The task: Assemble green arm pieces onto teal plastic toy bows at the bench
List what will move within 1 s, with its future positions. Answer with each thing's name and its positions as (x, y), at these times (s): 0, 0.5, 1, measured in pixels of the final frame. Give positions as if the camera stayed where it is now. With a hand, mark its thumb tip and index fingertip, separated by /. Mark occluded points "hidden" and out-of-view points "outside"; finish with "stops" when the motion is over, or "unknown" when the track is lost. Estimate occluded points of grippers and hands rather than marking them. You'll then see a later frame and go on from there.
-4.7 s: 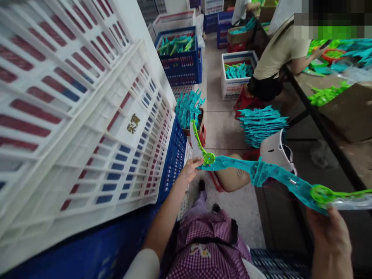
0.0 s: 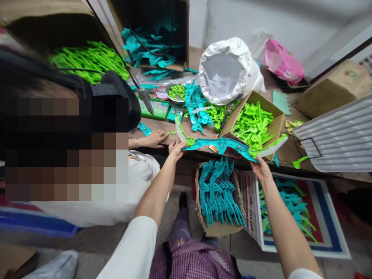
left hand: (188, 142)/(185, 140) (186, 145)/(187, 144) (199, 141)/(203, 142)

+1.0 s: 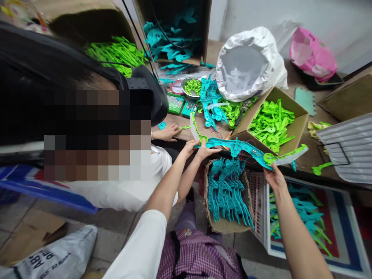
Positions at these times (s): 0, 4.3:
teal toy bow with green arms: (237, 147) (246, 154)
right hand: (272, 163)/(271, 161) (279, 170)/(277, 168)

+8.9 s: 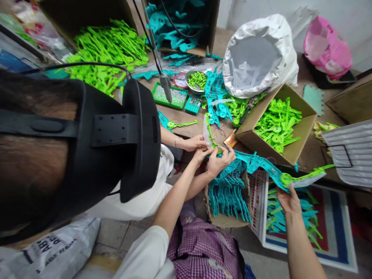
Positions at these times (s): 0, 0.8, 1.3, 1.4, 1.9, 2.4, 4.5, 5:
teal toy bow with green arms: (253, 162) (255, 164) (262, 175) (265, 178) (277, 199) outside hidden outside
right hand: (289, 184)/(286, 180) (293, 189)/(290, 186) (298, 203)/(295, 200) (301, 207)/(298, 204) (339, 261)/(330, 252) outside unknown

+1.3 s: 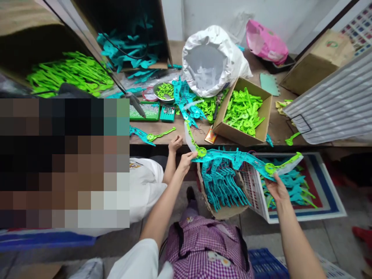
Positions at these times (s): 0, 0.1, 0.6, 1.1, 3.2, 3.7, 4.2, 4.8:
teal toy bow with green arms: (239, 158) (242, 160) (254, 174) (322, 222) outside outside outside outside
left hand: (198, 153)/(197, 153) (199, 154)/(198, 153) (206, 163)/(204, 162) (256, 195)/(256, 193) outside outside outside outside
right hand: (274, 172)/(272, 171) (276, 175)/(274, 173) (307, 207)/(302, 203) outside unknown

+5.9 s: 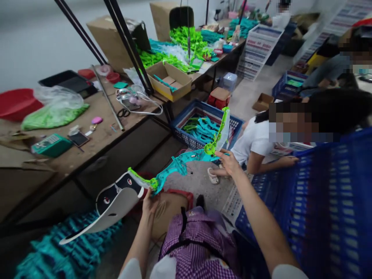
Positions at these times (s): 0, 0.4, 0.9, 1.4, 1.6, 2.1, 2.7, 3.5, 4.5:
teal toy bow with green arms: (180, 164) (195, 149) (202, 126) (212, 112) (220, 108) (230, 104) (237, 99) (253, 77) (266, 59)
left hand: (150, 188)/(150, 182) (165, 174)/(164, 171) (173, 147)/(173, 143) (184, 129)/(184, 126) (190, 125)/(191, 122) (201, 118)/(202, 116) (210, 110)/(210, 108) (226, 87)/(226, 87) (248, 68)/(248, 69)
right hand: (215, 154)/(215, 152) (227, 134)/(227, 135) (232, 115)/(232, 117) (243, 102)/(243, 105) (252, 98)/(252, 100) (261, 96)/(259, 98) (267, 91)/(266, 93) (281, 70)/(281, 72) (286, 53)/(284, 56)

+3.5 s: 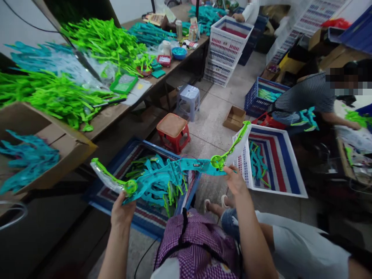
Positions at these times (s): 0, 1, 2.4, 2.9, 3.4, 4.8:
teal toy bow with green arms: (175, 170) (212, 104) (153, 79) (143, 85) (136, 102) (135, 100)
left hand: (124, 192)/(125, 189) (181, 126)/(181, 126) (148, 99)/(146, 100) (135, 101)/(134, 101) (124, 119)/(123, 119) (120, 115)/(121, 117)
right hand: (223, 169)/(224, 168) (242, 95)/(241, 97) (163, 61)/(163, 66) (154, 71)/(154, 76) (149, 86)/(149, 92) (149, 88)/(153, 91)

